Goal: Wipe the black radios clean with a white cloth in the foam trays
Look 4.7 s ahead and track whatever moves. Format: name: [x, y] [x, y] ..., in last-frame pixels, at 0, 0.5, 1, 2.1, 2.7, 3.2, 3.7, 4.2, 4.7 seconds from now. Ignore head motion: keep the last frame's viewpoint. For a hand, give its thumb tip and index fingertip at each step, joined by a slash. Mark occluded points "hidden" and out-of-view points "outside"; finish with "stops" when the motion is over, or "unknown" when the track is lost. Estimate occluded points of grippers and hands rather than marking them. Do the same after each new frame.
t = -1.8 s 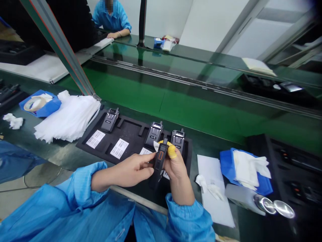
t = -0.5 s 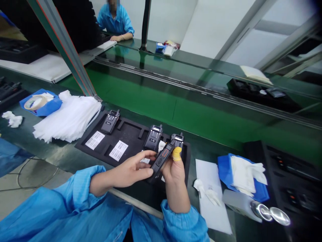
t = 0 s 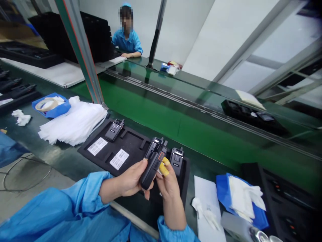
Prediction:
black radio: [152, 167] [141, 158] [134, 137] [134, 134] stops
small white wiping cloth: [159, 174] [143, 162] [143, 180] [140, 166] [140, 170] [148, 175] [169, 180] [184, 191] [215, 203]
left hand: [147, 157]/[155, 171] [140, 151]/[143, 159] [136, 138]/[132, 139] [109, 139]/[111, 130] [110, 138]/[112, 130] [111, 137]/[112, 128] [115, 135]/[113, 125] [119, 133]/[115, 120] [156, 152]/[160, 139]
right hand: [165, 161]/[162, 159] [144, 175]/[139, 167] [146, 187]/[143, 180] [141, 173]/[142, 163] [141, 177]/[140, 169] [149, 175]/[151, 171] [174, 181]/[173, 175] [184, 197]/[183, 190] [222, 209]/[221, 202]

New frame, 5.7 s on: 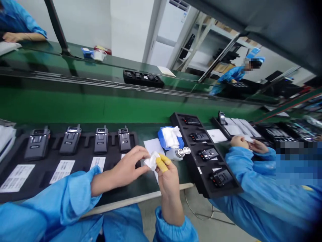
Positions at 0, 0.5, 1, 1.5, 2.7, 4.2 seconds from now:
small white wiping cloth: [152, 161] [130, 156] [125, 156] [114, 159] [113, 162] [172, 157]
left hand: [150, 167]/[151, 160] [127, 148]/[124, 153] [124, 163]/[120, 163] [105, 151]/[103, 156] [108, 164]/[109, 156] [134, 143]/[126, 128]
right hand: [157, 159]/[157, 155] [138, 165]/[141, 159] [128, 160]/[130, 158] [129, 161]/[134, 158] [118, 167]/[121, 157] [175, 163]/[175, 155]

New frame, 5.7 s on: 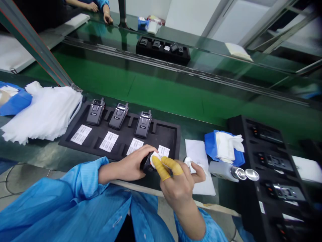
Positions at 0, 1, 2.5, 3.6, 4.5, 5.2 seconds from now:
black radio: [143, 125] [143, 125] [143, 125] [143, 125] [140, 138] [139, 158]
black radio: [148, 163] [148, 163] [149, 164] [166, 131] stops
small white wiping cloth: [154, 159] [154, 157] [160, 160] [180, 164] [170, 155] [142, 152]
left hand: [142, 170]/[159, 155] [144, 170]/[158, 157] [142, 170]/[156, 155] [175, 131]/[172, 109] [139, 147]/[144, 124] [135, 164]/[146, 150]
right hand: [171, 169]/[158, 165] [168, 169]/[156, 164] [170, 174]/[161, 169] [188, 180]/[181, 172] [175, 167]/[170, 158] [153, 163]/[142, 160]

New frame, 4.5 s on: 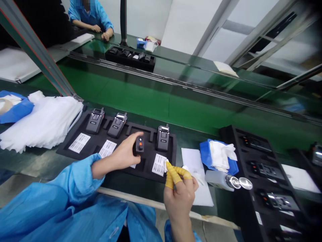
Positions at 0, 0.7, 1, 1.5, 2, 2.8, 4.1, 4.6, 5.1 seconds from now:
black radio: [138, 146] [136, 164] [136, 162] [137, 162] [136, 162] [137, 161] [138, 162] stops
small white wiping cloth: [167, 163] [140, 160] [149, 159] [144, 159] [140, 159] [147, 160] [153, 157] [141, 158] [147, 164]
left hand: [138, 155]/[142, 133] [133, 173]/[144, 159] [132, 172]/[145, 158] [135, 172]/[144, 157] [134, 172]/[144, 157] [133, 171]/[145, 157] [133, 171]/[145, 158] [137, 173]/[145, 158] [136, 172]/[145, 158]
right hand: [172, 176]/[167, 167] [151, 172]/[141, 168] [158, 170]/[149, 167] [150, 171]/[144, 175] [153, 170]/[144, 167] [158, 172]/[148, 167] [161, 167]/[157, 173] [152, 170]/[143, 164] [153, 178]/[148, 184]

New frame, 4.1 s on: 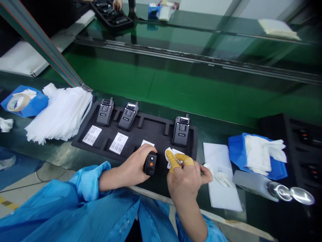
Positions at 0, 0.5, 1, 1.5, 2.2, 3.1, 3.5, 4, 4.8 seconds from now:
small white wiping cloth: [169, 154] [154, 157] [161, 163] [166, 162] [156, 158] [168, 163] [170, 162] [158, 161] [164, 164]
right hand: [178, 166]/[173, 172] [168, 171]/[157, 164] [169, 179]/[163, 186] [173, 178]/[167, 182] [169, 171]/[159, 166] [175, 179]/[170, 185] [177, 175]/[170, 168] [167, 176]/[157, 170] [171, 178]/[167, 181]

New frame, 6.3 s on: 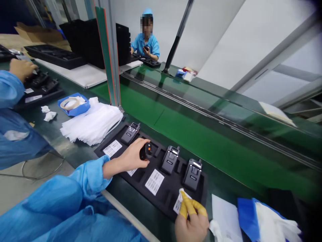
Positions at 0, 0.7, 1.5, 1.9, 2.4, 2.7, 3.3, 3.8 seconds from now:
black radio: [146, 151] [136, 167] [137, 169] [139, 169] [141, 170] [143, 172] [141, 170] [139, 168]
small white wiping cloth: [182, 193] [140, 160] [142, 162] [148, 170] [145, 164] [147, 169] [154, 168] [148, 173]
left hand: [146, 160]/[149, 142] [136, 180]/[144, 160] [137, 180]/[146, 161] [137, 179]/[147, 163] [140, 179]/[149, 163] [142, 181]/[150, 164] [138, 179]/[148, 164] [137, 178]/[147, 161]
right hand: [183, 202]/[181, 196] [147, 172]/[140, 164] [149, 173]/[142, 166] [152, 181]/[147, 182] [150, 176]/[143, 172] [151, 182]/[145, 185] [159, 183]/[152, 183] [155, 185]/[149, 186]

